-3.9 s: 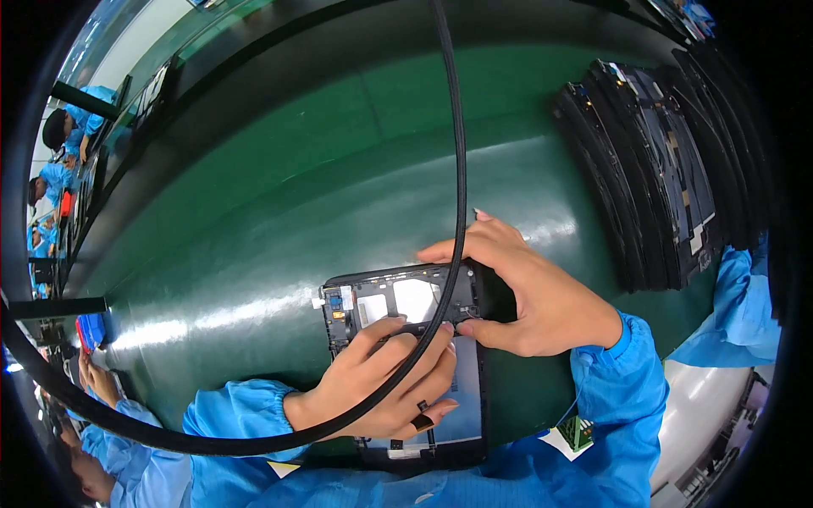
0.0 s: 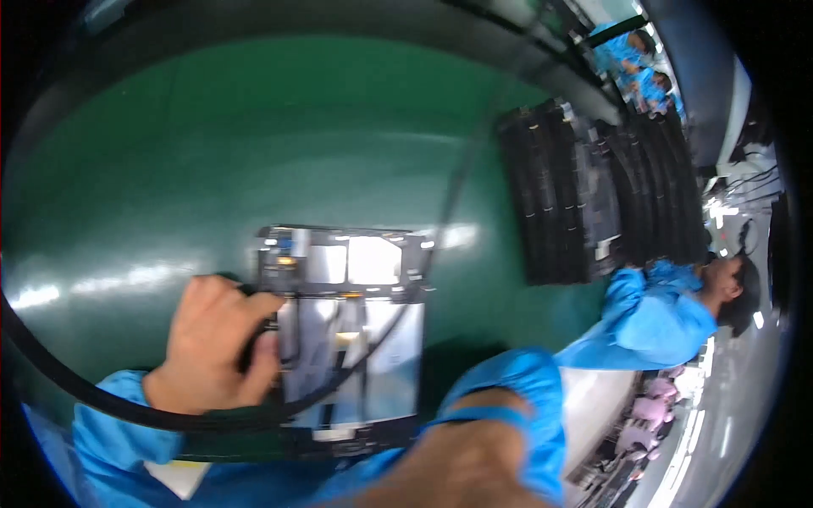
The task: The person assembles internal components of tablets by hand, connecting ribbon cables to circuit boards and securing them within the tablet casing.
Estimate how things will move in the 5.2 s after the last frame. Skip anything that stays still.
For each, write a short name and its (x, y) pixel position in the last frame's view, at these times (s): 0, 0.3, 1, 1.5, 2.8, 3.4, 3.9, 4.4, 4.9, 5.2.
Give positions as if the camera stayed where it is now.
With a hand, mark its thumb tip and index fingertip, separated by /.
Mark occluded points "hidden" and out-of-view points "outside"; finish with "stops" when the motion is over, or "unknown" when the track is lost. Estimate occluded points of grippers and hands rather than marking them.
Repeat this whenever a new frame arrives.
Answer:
open tablet assembly in black casing: (348, 340) (336, 360) (337, 344) (321, 347) (327, 336) (331, 336) (315, 346) (313, 352) (324, 347) (330, 345)
left hand: (250, 345)/(261, 308) (254, 348)/(263, 323) (274, 345)/(287, 302) (261, 319)/(269, 293) (277, 385)/(240, 379) (274, 401)/(234, 418) (269, 405)/(252, 420) (278, 372)/(275, 365) (272, 420)/(274, 409) (266, 408)/(277, 401)

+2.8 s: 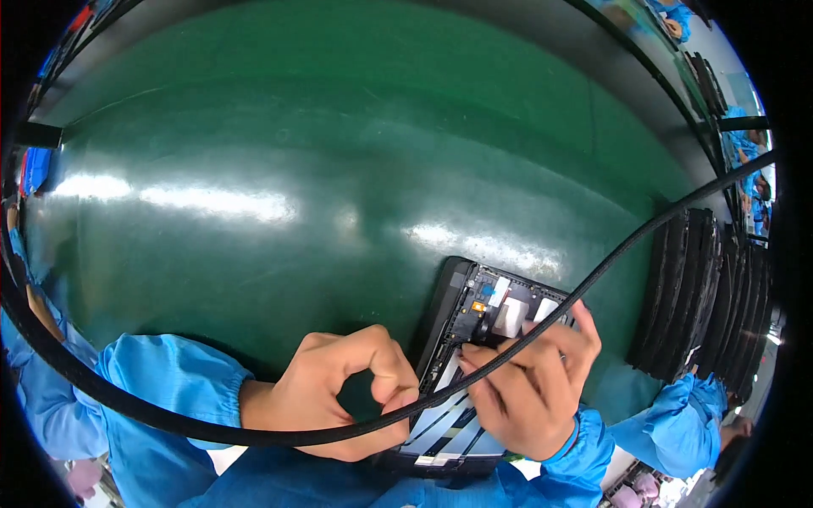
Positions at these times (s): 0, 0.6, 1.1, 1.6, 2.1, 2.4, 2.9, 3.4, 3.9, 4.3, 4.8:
open tablet assembly in black casing: (483, 371) (485, 372) (477, 381) (473, 386) (475, 380) (479, 379) (478, 381) (479, 379) (483, 382) (486, 382) (494, 380)
left hand: (416, 403)/(386, 390) (408, 419)/(361, 427) (402, 422)/(382, 434) (419, 389)/(423, 385) (374, 423)/(383, 415) (372, 410)/(388, 407) (372, 391)/(399, 388) (380, 393)/(398, 388) (389, 382)/(403, 379) (405, 370)/(416, 357) (422, 373)/(443, 332)
right hand: (473, 369)/(474, 354) (472, 386)/(462, 359) (498, 372)/(504, 347) (477, 380)/(475, 378) (493, 349)/(477, 346) (482, 354)/(470, 344) (471, 346)/(474, 336) (468, 342)/(466, 330) (460, 304)/(465, 296) (471, 302)/(470, 293) (479, 325)/(485, 318)

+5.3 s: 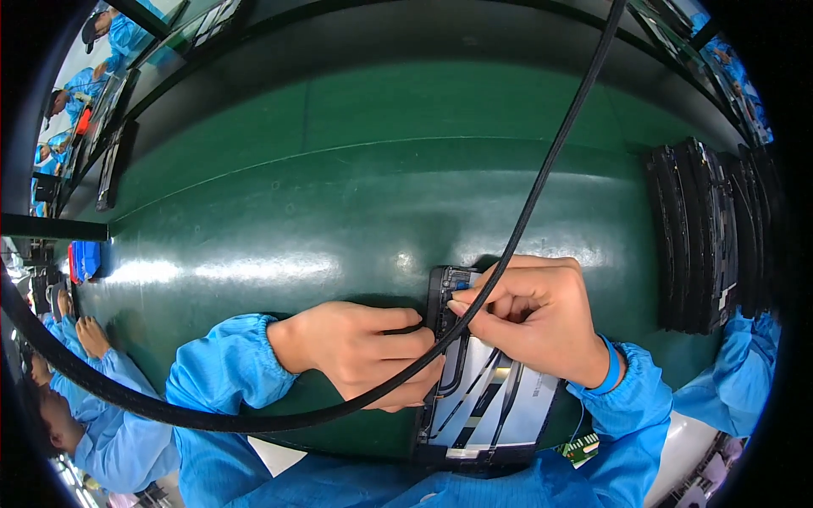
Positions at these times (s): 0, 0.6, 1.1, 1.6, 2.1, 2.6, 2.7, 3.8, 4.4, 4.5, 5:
open tablet assembly in black casing: (495, 367) (496, 372) (493, 378) (491, 382) (489, 379) (445, 161) (415, 125) (305, 88) stops
open tablet assembly in black casing: (719, 236) (719, 236) (719, 236) (719, 236) (719, 236) (712, 242) (711, 242) (550, 319) (484, 366) (482, 366) (479, 371)
left hand: (421, 395)/(436, 362) (431, 370)/(434, 332) (417, 373)/(421, 329) (424, 369)/(439, 329) (426, 453)/(465, 443) (423, 286)/(461, 277) (407, 231)/(443, 221) (404, 270)/(427, 226) (421, 307)/(455, 233) (419, 312)/(458, 238) (415, 330)/(474, 262)
right hand: (465, 313)/(466, 303) (467, 317)/(472, 310) (475, 325)/(482, 316) (472, 325)/(478, 317) (504, 270)/(509, 236) (700, 307)/(735, 254) (687, 318)/(728, 254) (567, 398)/(563, 380) (479, 312)/(484, 290) (475, 308)/(484, 293) (476, 315)/(489, 303)

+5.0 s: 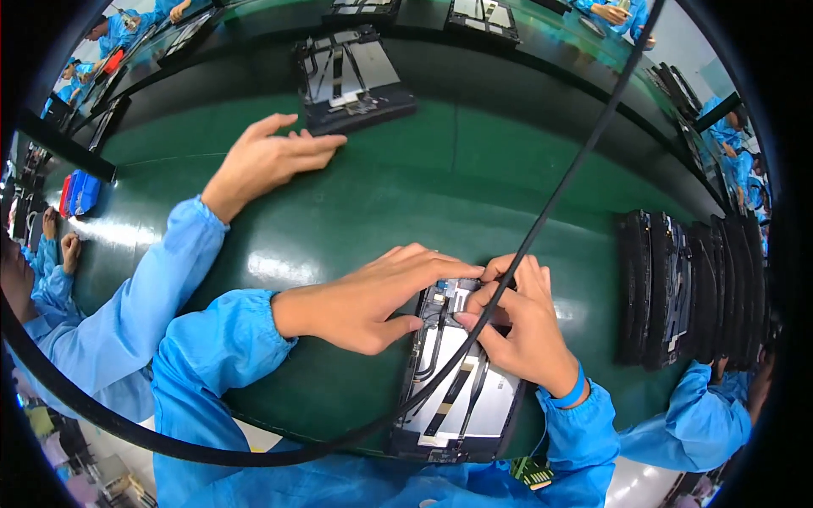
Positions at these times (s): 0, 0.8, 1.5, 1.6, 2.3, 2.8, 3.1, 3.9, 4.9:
right hand: (465, 322)/(478, 312) (470, 317)/(479, 302) (475, 311)/(483, 300) (475, 314)/(483, 302) (483, 338)/(487, 322) (476, 324)/(486, 315) (476, 335)/(485, 327) (479, 317)/(487, 308) (483, 322)/(491, 315)

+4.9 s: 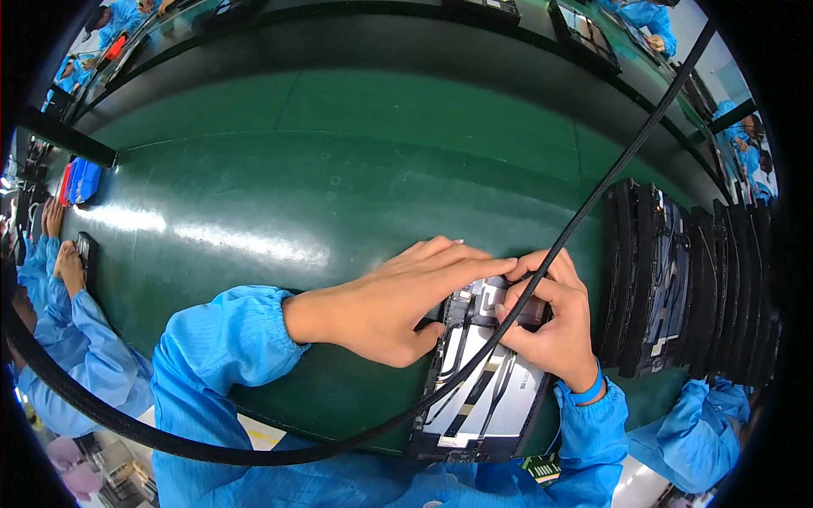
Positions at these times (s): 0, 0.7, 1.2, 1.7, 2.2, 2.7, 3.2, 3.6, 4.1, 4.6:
left hand: (433, 328)/(506, 265) (431, 331)/(513, 270) (424, 326)/(513, 274) (430, 328)/(484, 297) (430, 328)/(454, 318) (418, 344)/(441, 335) (429, 370)/(443, 335) (427, 367)/(443, 331) (430, 363)/(458, 342) (442, 418)/(490, 402)
right hand: (501, 318)/(510, 311) (501, 321)/(509, 309) (502, 338)/(508, 327) (500, 341)/(507, 328) (500, 324)/(510, 315) (500, 350)/(507, 340) (499, 353)/(505, 345) (517, 358)/(528, 351) (527, 361)/(536, 353) (538, 354)/(544, 351)

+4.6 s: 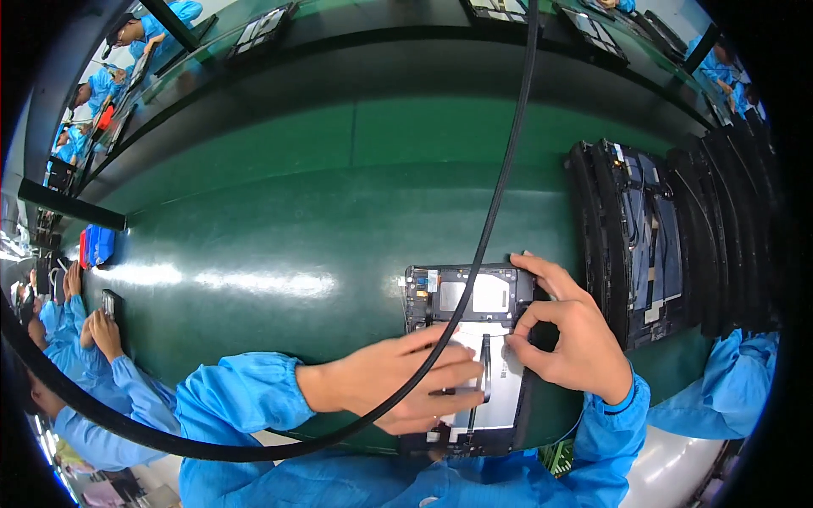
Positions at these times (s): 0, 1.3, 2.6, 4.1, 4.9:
left hand: (434, 416)/(477, 396) (467, 415)/(499, 373) (484, 402)/(502, 367) (495, 403)/(486, 364) (412, 326)/(409, 306)
right hand: (519, 343)/(525, 339) (521, 344)/(524, 339) (497, 320)/(494, 307) (528, 331)/(505, 286) (522, 324)/(507, 266)

